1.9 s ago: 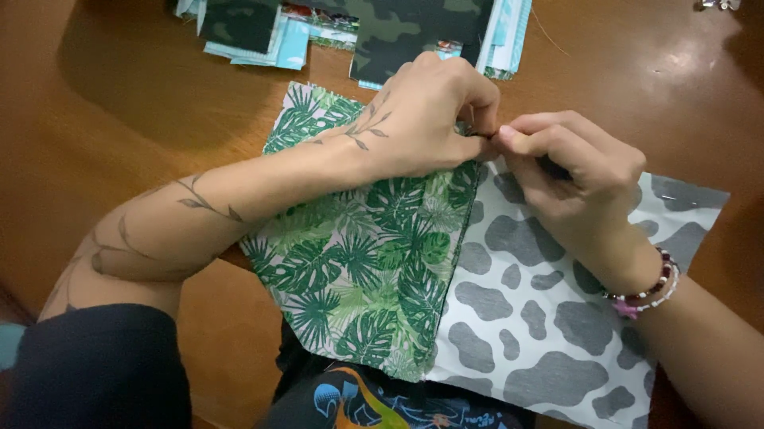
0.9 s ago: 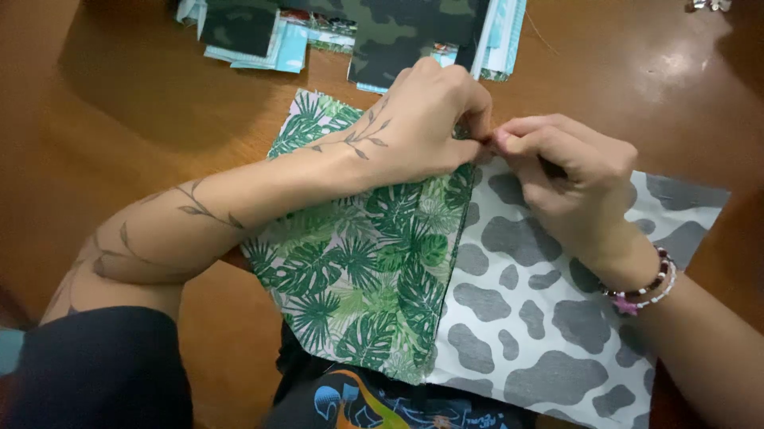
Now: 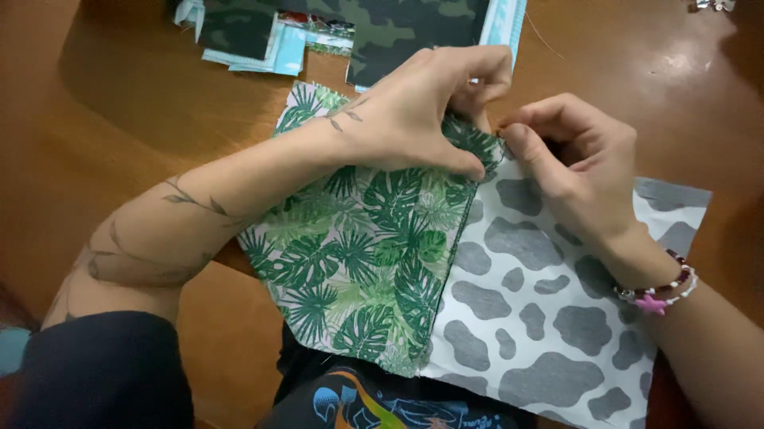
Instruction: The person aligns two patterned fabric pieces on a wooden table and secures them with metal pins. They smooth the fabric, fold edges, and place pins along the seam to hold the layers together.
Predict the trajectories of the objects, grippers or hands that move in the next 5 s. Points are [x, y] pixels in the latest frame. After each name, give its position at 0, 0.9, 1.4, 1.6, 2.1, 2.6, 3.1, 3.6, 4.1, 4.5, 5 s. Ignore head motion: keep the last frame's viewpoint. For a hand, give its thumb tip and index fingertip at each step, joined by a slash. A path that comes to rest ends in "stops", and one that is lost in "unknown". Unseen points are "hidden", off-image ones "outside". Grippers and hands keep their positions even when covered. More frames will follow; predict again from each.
green leaf-print fabric: [368, 235] [362, 232] [373, 233] [382, 235] [385, 196] [380, 210] [381, 201] [395, 224] [406, 241] [393, 220] [382, 223]
gray and white cow-print fabric: [555, 290] [552, 287] [558, 295] [561, 294] [558, 271] [547, 275] [539, 270] [554, 294] [584, 282] stops
left hand: [480, 174]/[474, 102] [473, 165]/[457, 108] [448, 150]/[453, 140] [367, 158]/[363, 130] [296, 96]/[273, 99] [294, 217]/[281, 204] [246, 139]/[293, 145] [295, 219]/[300, 181] [246, 271]/[283, 190] [286, 271]/[257, 252] [279, 306]/[270, 291]
right hand: [505, 131]/[509, 127] [514, 142]/[508, 128] [492, 158]/[482, 137] [499, 166]/[489, 159] [501, 137]/[490, 120] [490, 135]/[481, 114] [483, 134]/[468, 119] [501, 149]/[485, 119] [447, 222]/[448, 200] [450, 194]/[450, 178] [394, 264]/[380, 240]

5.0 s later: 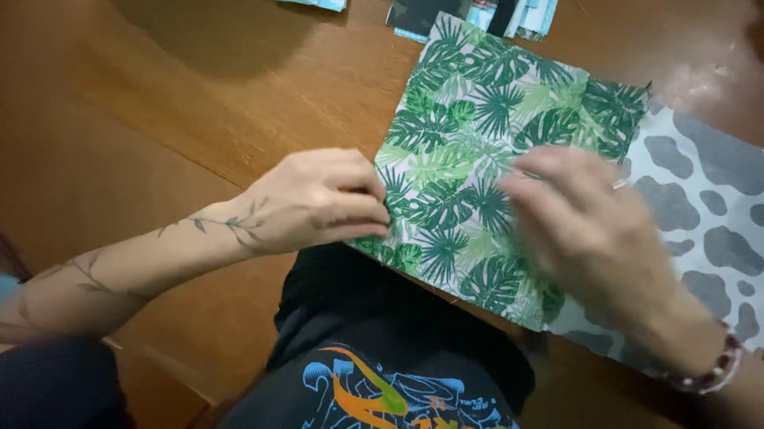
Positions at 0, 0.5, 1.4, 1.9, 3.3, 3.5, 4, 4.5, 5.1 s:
green leaf-print fabric: [492, 173] [489, 178] [486, 174] [486, 174] [486, 174] [486, 174] [486, 174] [486, 175] [485, 192]
gray and white cow-print fabric: [678, 244] [678, 244] [678, 244] [678, 244] [673, 247] [673, 247] [668, 251] [664, 243] [648, 248]
left hand: [392, 236]/[380, 223] [380, 249]/[422, 161] [368, 262]/[482, 124] [366, 266]/[488, 119] [368, 262]/[490, 114] [369, 262]/[491, 114] [368, 264]/[490, 117] [405, 219]/[482, 108] [447, 73]/[448, 71]
right hand: [506, 210]/[501, 183] [425, 246]/[416, 158] [530, 157]/[563, 94] [592, 159]/[610, 102] [633, 126]/[655, 125] [637, 126]/[671, 114] [657, 125]/[672, 126] [627, 106]/[635, 122] [618, 122]/[635, 122]

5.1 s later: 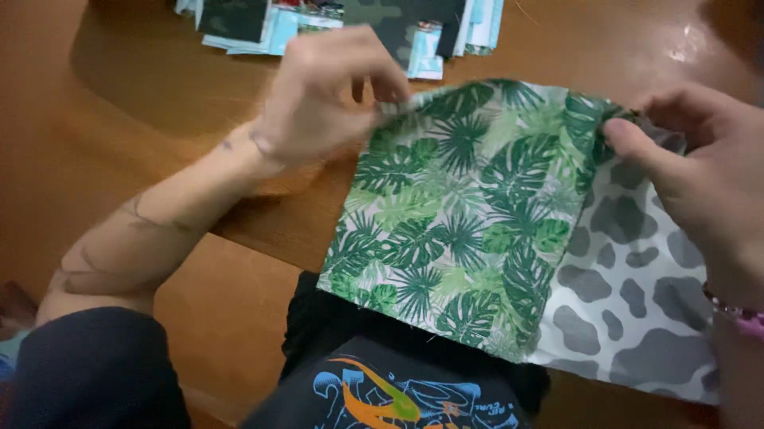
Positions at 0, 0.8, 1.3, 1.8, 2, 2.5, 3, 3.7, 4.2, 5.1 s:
green leaf-print fabric: [460, 214] [460, 203] [459, 205] [463, 199] [458, 196] [462, 198] [464, 196] [463, 199] [468, 197] [470, 199]
gray and white cow-print fabric: [639, 260] [638, 254] [645, 260] [651, 263] [633, 258] [641, 257] [660, 274] stops
left hand: [407, 97]/[404, 99] [417, 88]/[411, 90] [426, 92]/[411, 59] [415, 81]/[389, 39] [385, 74]/[411, 73] [421, 73]/[421, 52] [422, 66]/[403, 4] [421, 57]/[410, 31] [425, 56]/[418, 24] [420, 47]/[436, 51]
right hand: [605, 123]/[623, 123] [610, 125]/[623, 119] [607, 124]/[625, 112] [608, 130]/[629, 107] [614, 126]/[628, 108] [578, 159]/[598, 139] [564, 174]/[575, 167] [555, 196]/[582, 113] [566, 179]/[604, 140] [554, 185]/[607, 110]

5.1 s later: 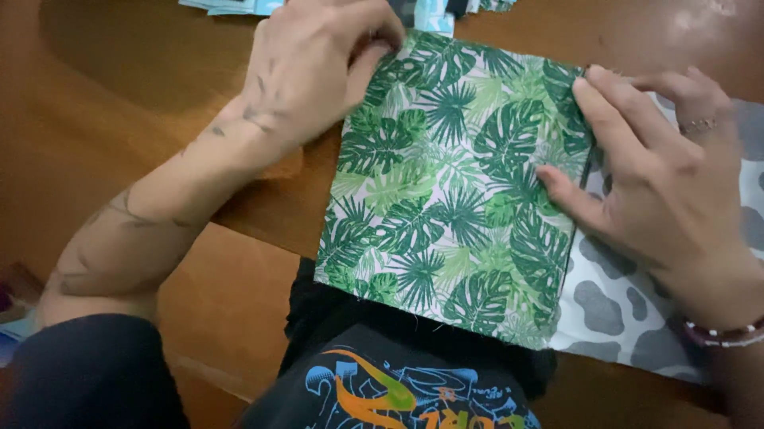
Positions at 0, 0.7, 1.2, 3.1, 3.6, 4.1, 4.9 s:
left hand: [384, 41]/[400, 43] [472, 351]/[548, 320] [458, 354]/[539, 333] [537, 253]/[586, 129] [528, 253]/[579, 133] [532, 248]/[584, 126] [543, 246]/[586, 125]
right hand: [535, 168]/[579, 86] [573, 144]/[581, 86] [554, 168]/[582, 85] [582, 38]/[577, 16] unknown

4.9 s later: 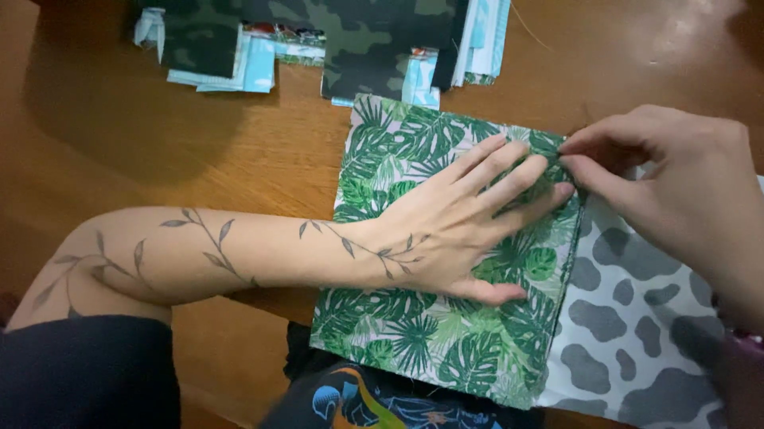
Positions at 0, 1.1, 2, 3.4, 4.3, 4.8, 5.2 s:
thin metal sewing pin: [554, 156] [553, 159] [544, 160] [523, 148] hidden hidden hidden
left hand: [530, 302]/[569, 185] [530, 304]/[573, 190] [525, 310]/[566, 175] [508, 216]/[516, 180] [498, 221]/[502, 183] [512, 241]/[514, 175] [407, 276]/[440, 141]
right hand: [567, 159]/[564, 152] [560, 162]/[566, 163] [554, 151]/[564, 153] [554, 165]/[569, 146] [541, 190]/[527, 149] [514, 245]/[525, 153] [500, 299]/[527, 153]

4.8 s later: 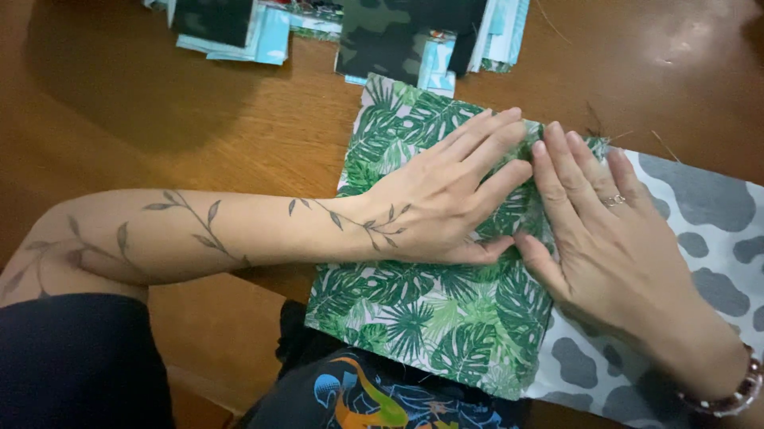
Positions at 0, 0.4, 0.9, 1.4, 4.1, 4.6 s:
left hand: [517, 235]/[525, 169] [410, 264]/[454, 129] [408, 245]/[437, 108] [416, 175]/[420, 63] [407, 305]/[420, 137] [415, 296]/[418, 135]
right hand: [518, 240]/[538, 148] [500, 292]/[541, 147] [438, 355]/[378, 319] [375, 400]/[313, 336] unknown

